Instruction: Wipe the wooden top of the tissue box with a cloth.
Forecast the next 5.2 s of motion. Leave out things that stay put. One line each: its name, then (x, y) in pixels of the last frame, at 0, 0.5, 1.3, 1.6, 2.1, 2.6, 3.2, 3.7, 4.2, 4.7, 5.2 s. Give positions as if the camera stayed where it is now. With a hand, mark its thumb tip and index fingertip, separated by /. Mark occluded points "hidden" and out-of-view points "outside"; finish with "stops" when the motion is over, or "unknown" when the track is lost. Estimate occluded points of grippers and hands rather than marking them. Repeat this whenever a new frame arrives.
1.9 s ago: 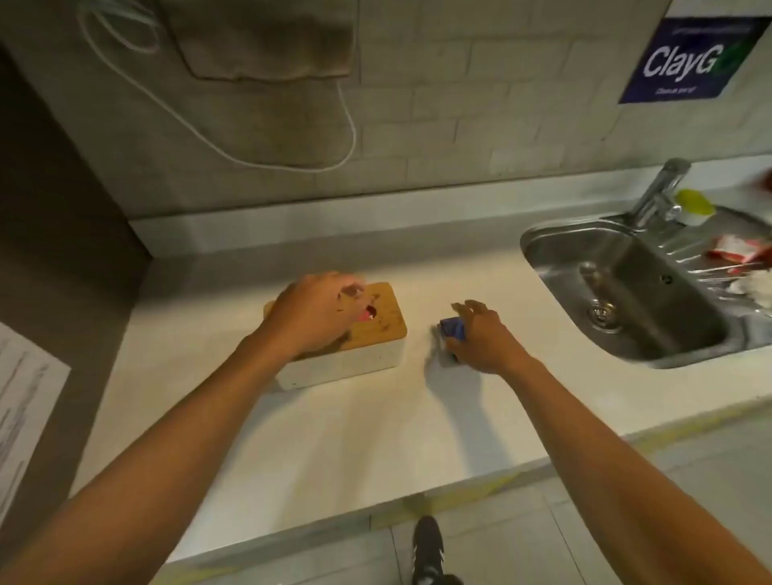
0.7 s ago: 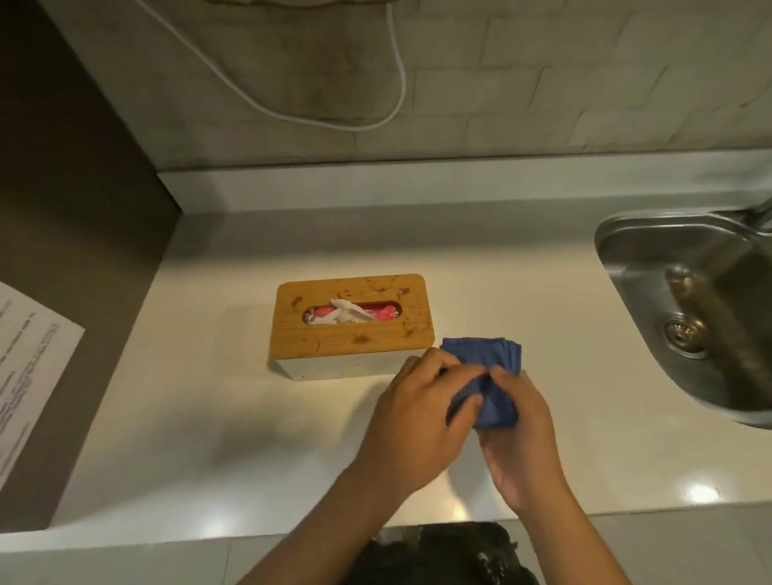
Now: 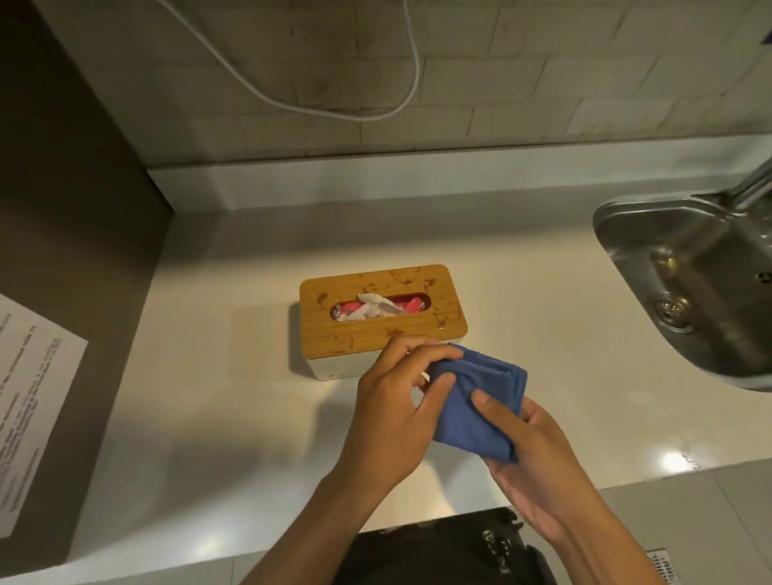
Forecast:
blue cloth: (478, 402) (474, 326) (452, 325) (454, 344) (459, 331) (448, 326) (417, 346) (425, 343) (440, 327) (422, 331) (405, 342)
left hand: (447, 373)/(451, 347) (382, 371)/(376, 298) (372, 347)/(371, 298) (372, 346)/(369, 298) (372, 348)/(370, 299) (372, 347)/(369, 298) (373, 347)/(368, 299) (373, 345)/(367, 295) (371, 345)/(367, 295) (335, 351)/(327, 293) (323, 356)/(316, 320)
right hand: (478, 391)/(467, 369) (479, 343)/(478, 306) (467, 361)/(452, 317) (450, 385)/(437, 340) (463, 373)/(447, 327) (452, 365)/(435, 320) (418, 387)/(401, 342) (428, 385)/(409, 339) (445, 369)/(423, 324) (426, 368)/(405, 327) (410, 383)/(389, 340)

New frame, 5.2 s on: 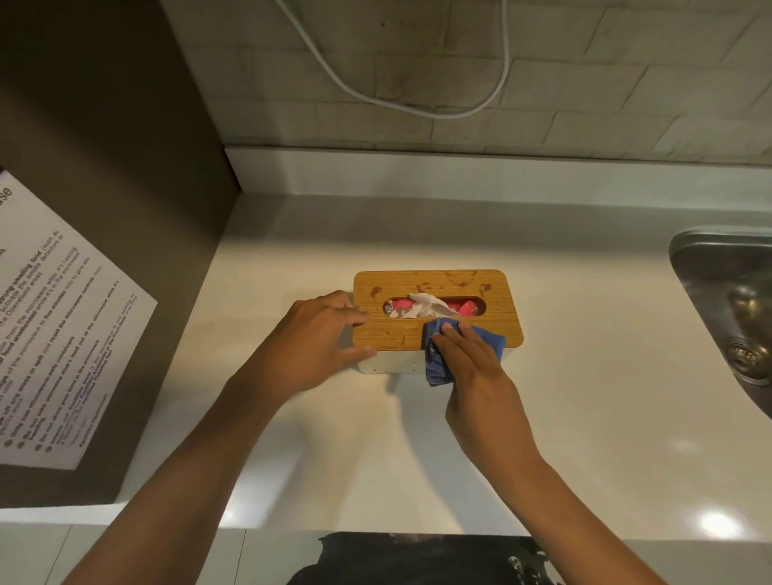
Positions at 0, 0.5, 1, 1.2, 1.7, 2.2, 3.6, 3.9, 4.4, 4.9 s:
blue cloth: (458, 349) (461, 346) (449, 333) (431, 351) (443, 339) (421, 332) (446, 360) (448, 357) (453, 371) (467, 332)
left hand: (373, 350)/(369, 313) (373, 346)/(365, 311) (375, 344)/(367, 311) (374, 345)/(366, 310) (374, 347)/(366, 311) (373, 347)/(367, 313) (415, 377)/(357, 307) (396, 371)/(352, 315) (418, 373)/(367, 340) (436, 389)/(396, 370)
right hand: (457, 391)/(441, 344) (459, 388)/(443, 343) (453, 381)/(434, 333) (436, 395)/(414, 349) (448, 387)/(428, 338) (427, 382)/(406, 334) (455, 405)/(431, 357) (453, 400)/(434, 353) (451, 423)/(436, 369) (486, 361)/(465, 318)

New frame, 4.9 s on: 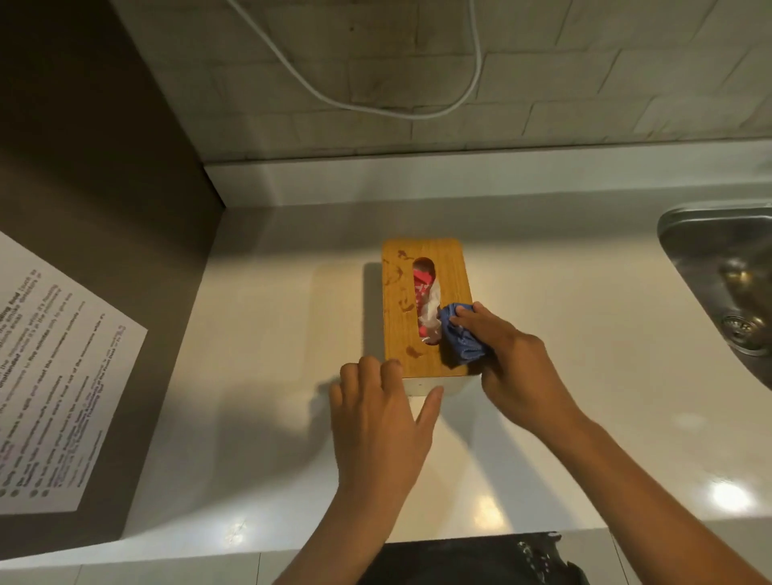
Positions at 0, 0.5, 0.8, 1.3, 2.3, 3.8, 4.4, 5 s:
white tissue box with wooden lid: (427, 312) (430, 313) (430, 312) (430, 313) (430, 312) (401, 331) stops
blue cloth: (462, 333) (481, 375) (475, 370) (481, 360) (472, 373) (480, 357) (479, 377) (466, 370)
left hand: (436, 393)/(395, 377) (396, 379)/(390, 376) (398, 379)/(391, 378) (399, 382)/(392, 377) (400, 379)/(392, 376) (428, 381)/(417, 332) (438, 376)/(417, 330) (441, 364)/(420, 323)
right hand: (484, 360)/(459, 318) (476, 428)/(462, 371) (469, 428)/(456, 371) (474, 414)/(465, 361) (476, 434)/(455, 374) (486, 405)/(465, 351) (496, 435)/(462, 376) (477, 431)/(451, 374)

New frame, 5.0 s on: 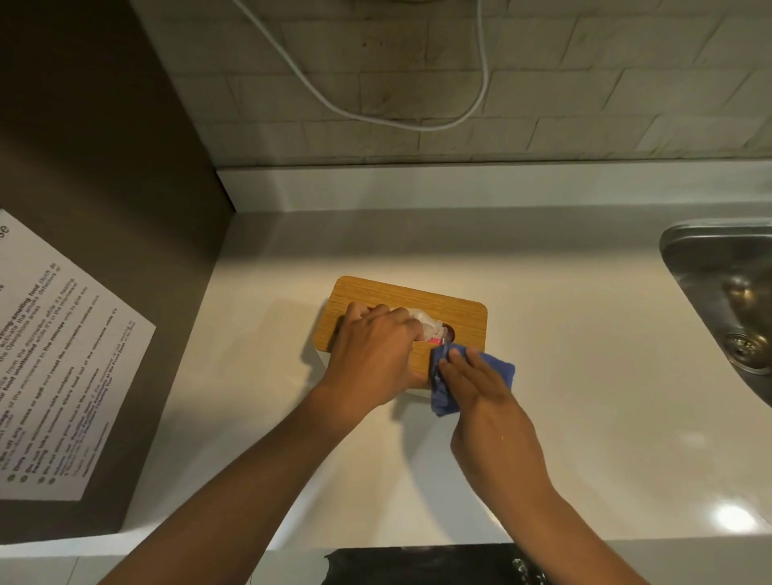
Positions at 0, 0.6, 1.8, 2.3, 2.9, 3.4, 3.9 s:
blue cloth: (467, 376) (489, 344) (463, 358) (461, 366) (430, 361) (443, 346) (425, 348)
left hand: (442, 369)/(422, 329) (390, 367)/(385, 317) (399, 369)/(386, 321) (398, 371)/(383, 325) (401, 366)/(389, 322) (363, 372)/(375, 319) (366, 373)/(376, 319)
right hand: (476, 437)/(451, 380) (505, 390)/(476, 340) (471, 410)/(447, 361) (478, 417)/(445, 366) (442, 417)/(418, 365) (457, 392)/(424, 351) (439, 400)/(410, 356)

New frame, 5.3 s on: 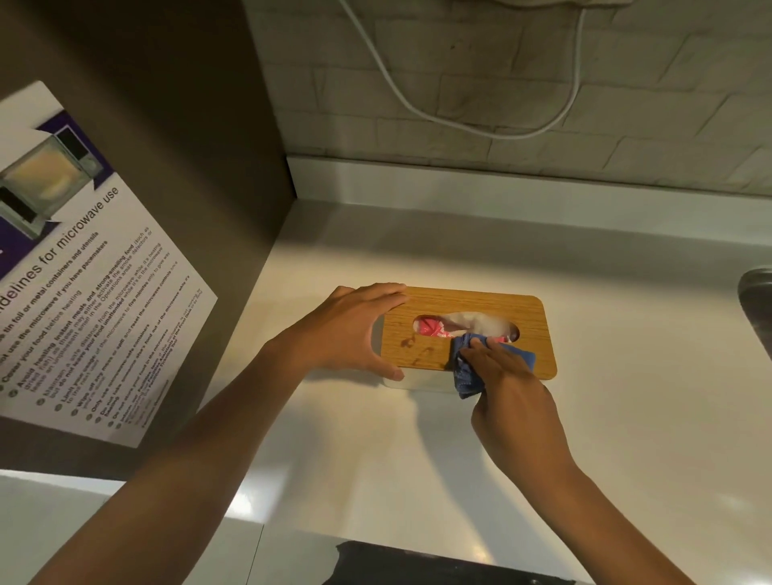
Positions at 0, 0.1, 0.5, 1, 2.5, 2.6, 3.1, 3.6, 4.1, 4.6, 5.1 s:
blue cloth: (485, 362) (477, 360) (461, 353) (448, 364) (445, 346) (431, 352) (423, 350) (413, 328) (414, 339) (407, 318) (447, 253)
left hand: (406, 375)/(406, 289) (406, 374)/(406, 288) (406, 377)/(407, 288) (406, 374)/(405, 289) (405, 374)/(402, 280) (405, 372)/(402, 279) (403, 375)/(402, 280) (405, 372)/(401, 276) (402, 376)/(393, 273) (406, 370)/(392, 274) (409, 379)/(392, 264)
right hand: (493, 410)/(468, 362) (481, 408)/(459, 358) (465, 404)/(445, 355) (459, 417)/(434, 365) (447, 391)/(428, 339) (437, 399)/(415, 347) (433, 387)/(411, 340) (405, 363)/(398, 318) (400, 384)/(396, 339) (391, 338)/(389, 316) (460, 270)/(444, 248)

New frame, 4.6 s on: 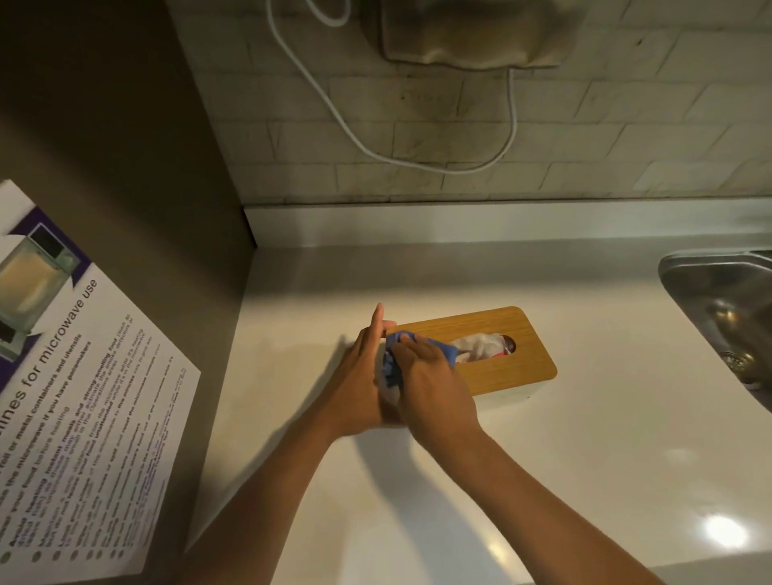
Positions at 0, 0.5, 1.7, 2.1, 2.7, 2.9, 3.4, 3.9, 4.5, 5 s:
blue cloth: (413, 357) (442, 289) (462, 297) (485, 322) (480, 326) (517, 318) (538, 346) (521, 380) (450, 393) (458, 393)
left hand: (421, 409)/(384, 315) (427, 417)/(388, 306) (451, 399)/(403, 293) (473, 406)/(437, 330) (472, 409)/(437, 334) (471, 409)/(433, 316) (474, 407)/(433, 314) (436, 423)/(406, 329) (428, 413)/(410, 330) (432, 417)/(409, 325)
right hand: (401, 380)/(394, 358) (458, 303)/(438, 284) (482, 316)/(458, 292) (483, 331)/(475, 315) (477, 339)/(467, 321) (516, 326)/(509, 313) (551, 365)/(538, 343) (524, 414)/(507, 375) (452, 443)/(432, 393) (465, 436)/(442, 391)

